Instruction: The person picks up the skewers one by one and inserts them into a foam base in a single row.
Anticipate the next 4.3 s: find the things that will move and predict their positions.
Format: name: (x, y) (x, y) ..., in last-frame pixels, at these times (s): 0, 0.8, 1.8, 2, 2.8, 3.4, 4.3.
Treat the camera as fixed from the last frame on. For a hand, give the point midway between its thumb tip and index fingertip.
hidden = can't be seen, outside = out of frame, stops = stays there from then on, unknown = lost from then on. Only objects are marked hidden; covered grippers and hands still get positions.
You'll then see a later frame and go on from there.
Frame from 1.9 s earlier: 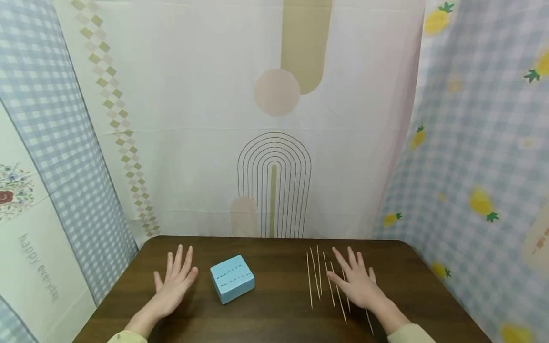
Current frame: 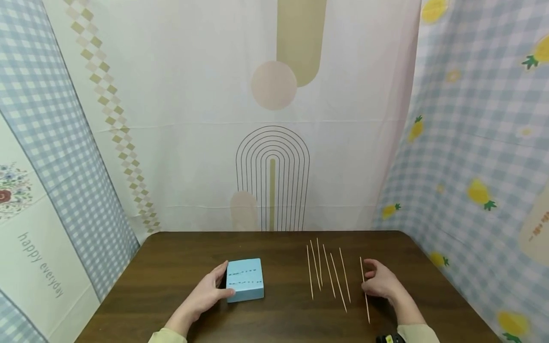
thin bamboo skewer: (365, 289) (317, 252) (256, 242) (248, 245) (236, 254) (234, 258) (234, 261)
right hand: (366, 272) (318, 238) (255, 241) (248, 242) (237, 250) (234, 254) (234, 262)

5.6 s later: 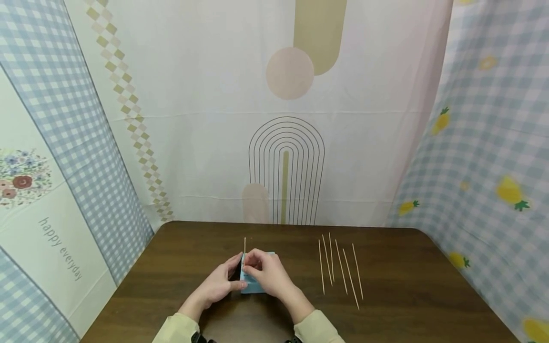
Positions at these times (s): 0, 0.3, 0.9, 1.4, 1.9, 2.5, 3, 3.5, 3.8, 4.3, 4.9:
right hand: (246, 267) (246, 267) (292, 260) (347, 255) (361, 264) (359, 268) (359, 269) (360, 269) (360, 269) (362, 268) (365, 263)

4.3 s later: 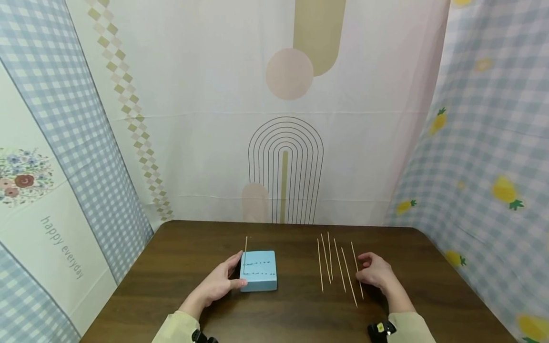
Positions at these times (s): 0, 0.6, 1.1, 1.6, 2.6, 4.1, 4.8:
thin bamboo skewer: (357, 270) (360, 268) (357, 258) (350, 253) (342, 251) (258, 242) (253, 246)
right hand: (360, 266) (363, 261) (357, 251) (348, 245) (339, 244) (256, 246) (252, 251)

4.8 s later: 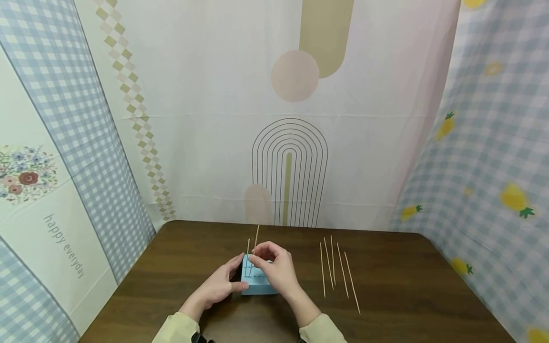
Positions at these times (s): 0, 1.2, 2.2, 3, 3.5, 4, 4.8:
right hand: (254, 255) (254, 256) (252, 262) stops

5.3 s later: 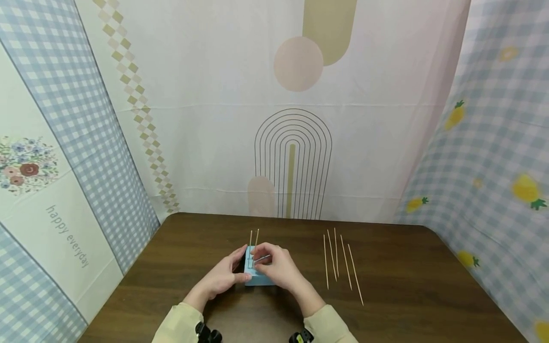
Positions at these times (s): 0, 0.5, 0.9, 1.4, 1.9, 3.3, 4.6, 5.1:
thin bamboo skewer: (355, 274) (355, 274) (355, 274) (355, 274) (355, 274) (356, 274) (347, 256) (288, 232)
right hand: (255, 261) (280, 250) (318, 251) (347, 252) (356, 260) (357, 268) (347, 245) (284, 239)

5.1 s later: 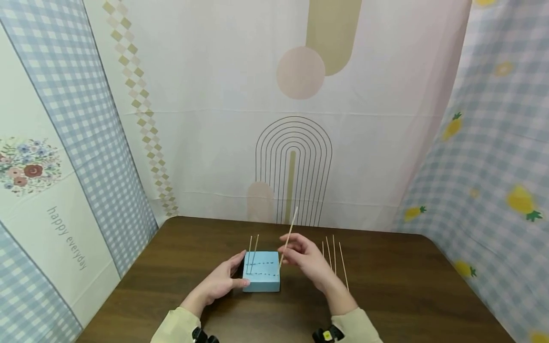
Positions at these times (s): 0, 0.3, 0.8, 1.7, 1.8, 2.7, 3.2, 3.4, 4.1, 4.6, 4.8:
thin bamboo skewer: (288, 237) (274, 229) (265, 243) (262, 247) (262, 249) (259, 253) stops
right hand: (284, 244) (269, 237) (262, 247) (258, 254) (258, 253) (258, 253) (259, 258) (259, 259) (259, 266) (261, 265) (267, 260)

